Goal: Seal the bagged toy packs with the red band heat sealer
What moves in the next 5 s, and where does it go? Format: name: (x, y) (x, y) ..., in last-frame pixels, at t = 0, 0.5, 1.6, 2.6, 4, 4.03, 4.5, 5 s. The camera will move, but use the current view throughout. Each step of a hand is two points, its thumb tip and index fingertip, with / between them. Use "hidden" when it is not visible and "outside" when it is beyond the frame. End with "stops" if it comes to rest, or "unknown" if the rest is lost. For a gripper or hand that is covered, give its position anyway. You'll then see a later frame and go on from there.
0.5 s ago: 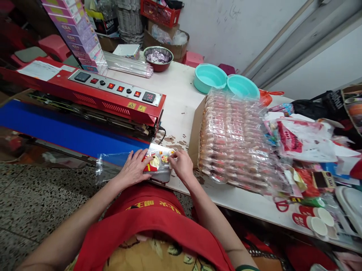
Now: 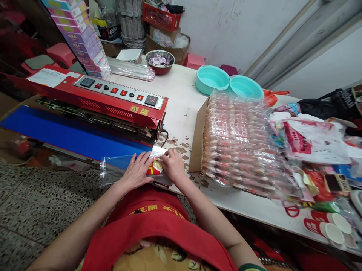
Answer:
bagged toy pack with red fries carton: (152, 166) (152, 164) (156, 162) (167, 162) (169, 165) (167, 164) (152, 151) (128, 148)
left hand: (151, 177)/(155, 159) (153, 177)/(153, 159) (153, 176)/(154, 159) (158, 168)/(162, 162) (166, 145)/(162, 146) (165, 144)/(161, 145) (154, 140)/(150, 140) (120, 129)/(111, 128)
right hand: (160, 160)/(160, 158) (158, 160)/(158, 158) (177, 160)/(180, 165) (177, 160)/(180, 157) (170, 151)/(171, 153) (169, 151)/(171, 153) (163, 141)/(168, 139) (167, 153)/(171, 148)

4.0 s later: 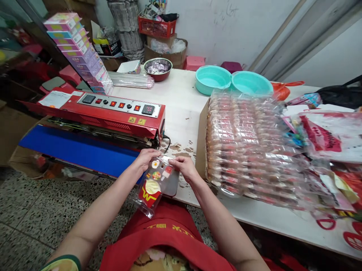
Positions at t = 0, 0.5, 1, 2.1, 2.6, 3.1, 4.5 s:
bagged toy pack with red fries carton: (154, 183) (141, 168) (125, 161) (26, 168) (26, 168) hidden hidden
bagged toy pack with red fries carton: hidden hidden hidden hidden (163, 182) (135, 166) (14, 144)
left hand: (164, 153)/(161, 154) (153, 149)/(150, 149) (120, 140)/(112, 141) (215, 142)/(209, 139) (161, 147)/(159, 150) (126, 147)/(120, 147) (163, 143)/(162, 149)
right hand: (169, 160)/(171, 162) (162, 150)/(168, 147) (166, 163)/(171, 157) (241, 146)/(241, 146) (172, 151)/(177, 148) (163, 144)/(166, 145) (175, 152)/(180, 150)

